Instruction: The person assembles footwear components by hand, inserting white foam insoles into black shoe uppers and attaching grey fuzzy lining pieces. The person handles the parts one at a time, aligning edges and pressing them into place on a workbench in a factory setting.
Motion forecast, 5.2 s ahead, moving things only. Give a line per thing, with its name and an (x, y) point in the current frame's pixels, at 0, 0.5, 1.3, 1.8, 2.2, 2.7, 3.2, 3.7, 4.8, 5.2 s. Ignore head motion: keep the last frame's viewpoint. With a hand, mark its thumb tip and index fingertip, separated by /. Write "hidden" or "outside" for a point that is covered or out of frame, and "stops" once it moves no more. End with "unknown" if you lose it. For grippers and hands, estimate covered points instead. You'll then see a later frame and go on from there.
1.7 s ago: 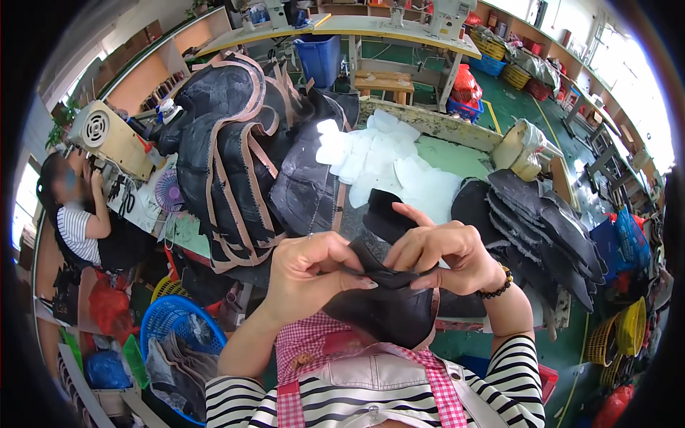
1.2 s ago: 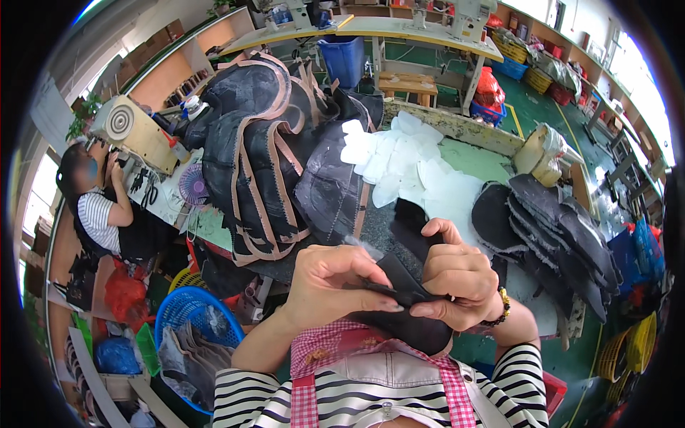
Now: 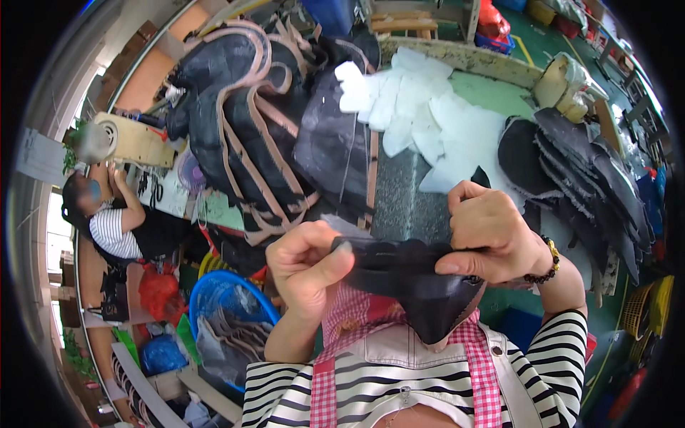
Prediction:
black shoe upper with grey fuzzy lining: (420, 280) (408, 168) (408, 205) (412, 205) (403, 204) (396, 210) (399, 212) (403, 215) (389, 219) (355, 282)
left hand: (349, 251)/(338, 244) (410, 242)/(413, 234) (364, 263)/(366, 258) (369, 246)/(365, 245) (367, 244)/(360, 238) (371, 254)/(365, 247) (371, 248)/(361, 245) (358, 240)/(350, 230) (346, 252)/(330, 218) (333, 307)/(305, 212)
right hand: (440, 270)/(474, 249) (463, 205)/(444, 186) (435, 251)/(417, 237) (437, 261)/(417, 242) (417, 239)/(406, 205) (419, 209)/(407, 190) (395, 203)/(421, 187) (389, 199)/(404, 178) (421, 223)/(427, 218) (425, 278)/(357, 178)

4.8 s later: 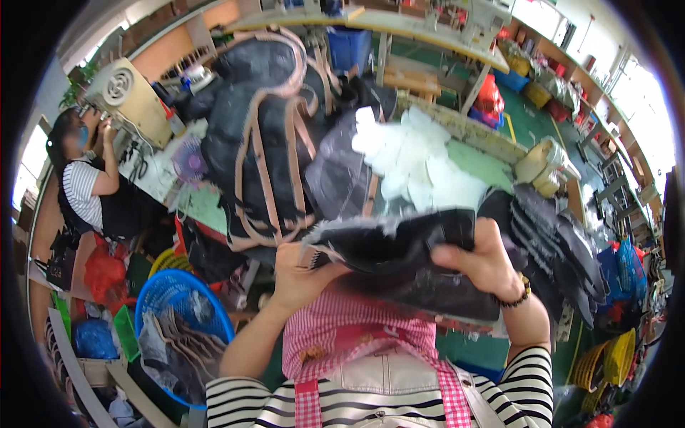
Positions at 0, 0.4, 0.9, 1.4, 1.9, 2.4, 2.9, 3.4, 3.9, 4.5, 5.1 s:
black shoe upper with grey fuzzy lining: (396, 248) (382, 309) (386, 327) (378, 338) (387, 305) (400, 208) (411, 237) (425, 249) (421, 244) (421, 251) (402, 224)
left hand: (345, 273)/(338, 238) (344, 314)/(336, 223) (336, 341)/(330, 276) (374, 315)/(359, 275) (370, 241)/(365, 234) (380, 286)/(389, 270) (366, 221)/(390, 213) (375, 250)/(386, 241) (378, 250)/(391, 242) (399, 232)/(380, 234) (386, 229)/(366, 235)
right hand: (427, 254)/(429, 252) (436, 293)/(404, 202) (414, 317)/(425, 280) (400, 301)/(437, 293) (404, 291)/(402, 276) (456, 247)/(456, 238) (427, 302)/(426, 269) (434, 304)/(442, 287) (440, 276)/(447, 271) (421, 298)/(427, 282) (387, 274)/(398, 235)

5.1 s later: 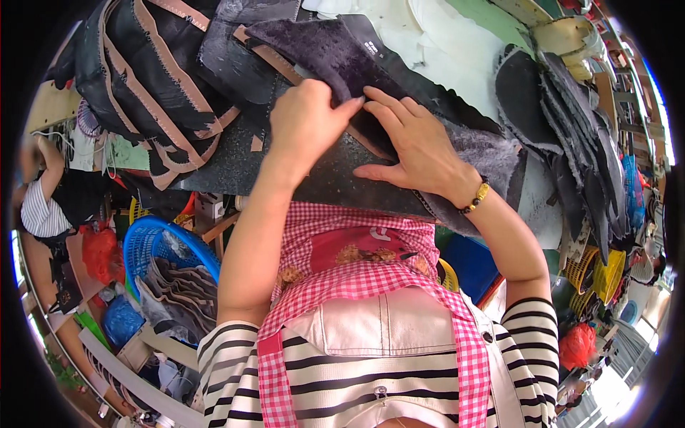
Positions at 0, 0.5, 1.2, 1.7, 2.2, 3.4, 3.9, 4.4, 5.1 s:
black shoe upper with grey fuzzy lining: (375, 96) (367, 75) (357, 189) (360, 281) (350, 312) (179, 308) (175, 303) stops
white half-moon foam insert: hidden hidden hidden hidden hidden hidden hidden (458, 57) (423, 44)
left hand: (354, 101)/(325, 113) (332, 64)/(295, 54) (302, 82)/(300, 66) (275, 124)/(287, 112) (263, 157)/(269, 135) (194, 285)/(195, 288) outside/(117, 0) unknown
right hand: (363, 169)/(373, 108) (344, 160)/(355, 88) unknown

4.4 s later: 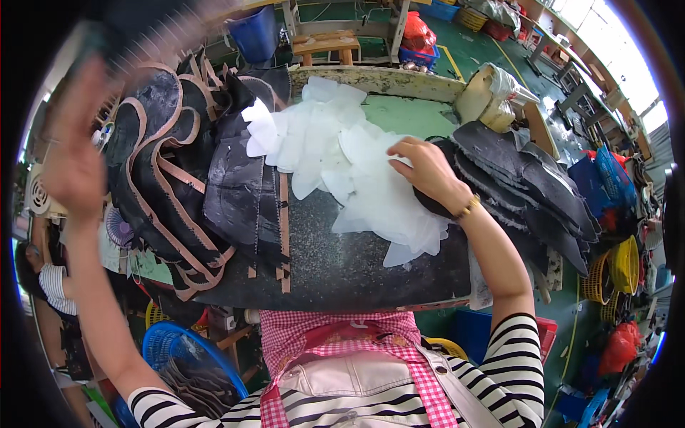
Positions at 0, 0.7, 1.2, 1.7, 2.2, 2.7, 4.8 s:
black shoe upper with tan trim: (134, 32) (276, 216) (297, 184) (290, 220) (269, 214) (286, 211) (304, 288)
white half-moon foam insert: (377, 171) (352, 167) (369, 136) (449, 66) (340, 262) (335, 266) (357, 238)
left hand: (82, 116)/(97, 82) (391, 207)/(374, 192) (398, 181)/(392, 177) (411, 200)/(394, 170) (313, 260)/(299, 235) (307, 260)/(303, 244) (283, 281)/(278, 266)
right hand: (397, 164)/(394, 154) (363, 168)/(349, 156) (377, 141)/(358, 129) (479, 62)/(474, 48) (366, 235)/(367, 239) (366, 252)/(380, 236) (318, 252)/(305, 230)

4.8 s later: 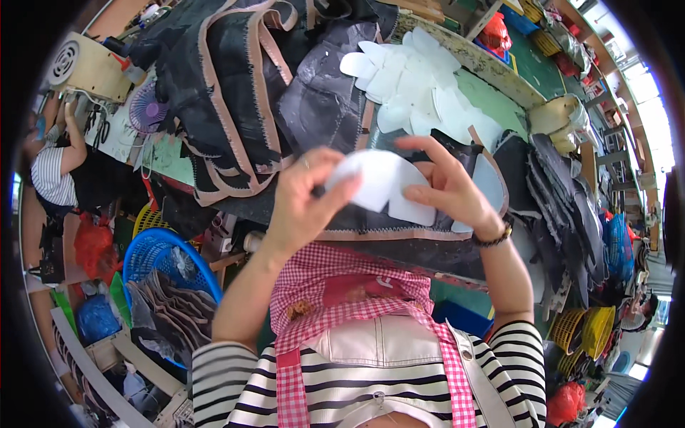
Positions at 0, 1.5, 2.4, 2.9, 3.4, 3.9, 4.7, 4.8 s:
black shoe upper with tan trim: (391, 219) (411, 197) (444, 205) (446, 234) (406, 290) (400, 285) (457, 254) (454, 278)
white notched foam insert: (380, 182) (371, 205) hidden hidden hidden hidden hidden hidden
dark lining piece with grey fuzzy end: hidden hidden hidden (600, 215) (566, 203) (557, 189) (655, 243) (627, 199)
left hand: (370, 204)/(367, 187) (336, 237)/(341, 226) (372, 227)/(372, 155) (382, 244)/(376, 199) (445, 300)/(419, 274) (471, 279)/(485, 229) (515, 216)/(487, 193) (499, 245)/(450, 226)
right hand: (414, 188)/(407, 162) (368, 238)/(369, 227) (500, 90)/(486, 93) (444, 280)/(432, 242) (558, 189)/(559, 190) (540, 182)/(539, 184) (653, 263)/(655, 247) (610, 233)/(611, 215)

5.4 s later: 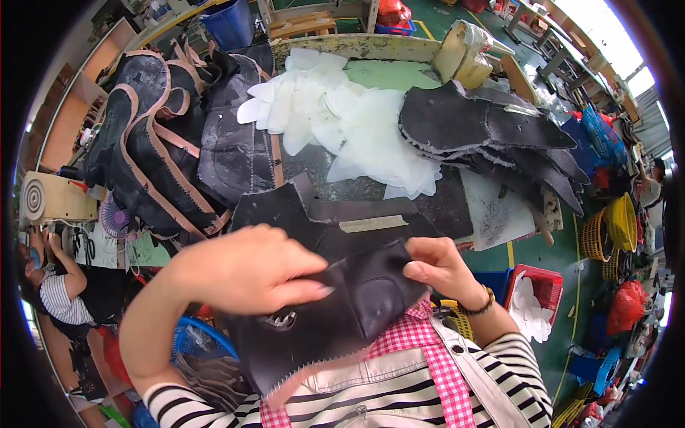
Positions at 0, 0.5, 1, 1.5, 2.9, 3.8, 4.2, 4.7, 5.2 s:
black shoe upper with tan trim: (326, 316) (347, 249) (334, 253) (349, 278) (346, 273) (341, 273) (337, 259) (329, 273) (323, 284)
dark lining piece with grey fuzzy end: (342, 219) (374, 206) (366, 206) (312, 218) (320, 247) (311, 231) (302, 214) (300, 222) (275, 217)
left hand: (326, 293)/(303, 284) (354, 225)/(339, 226) (351, 228)/(336, 224) (318, 275)/(303, 253) (314, 269)/(296, 254) (260, 259)/(257, 240) (276, 253)/(265, 247) (266, 257)/(257, 253) (276, 286)/(259, 234)
right hand: (400, 264)/(400, 271) (401, 225)/(421, 236) (394, 240)/(390, 210) (399, 252)/(404, 228) (354, 244)/(346, 231) (360, 239)/(366, 215) (349, 231)/(365, 206) (339, 256)/(359, 230) (329, 288)/(374, 257)

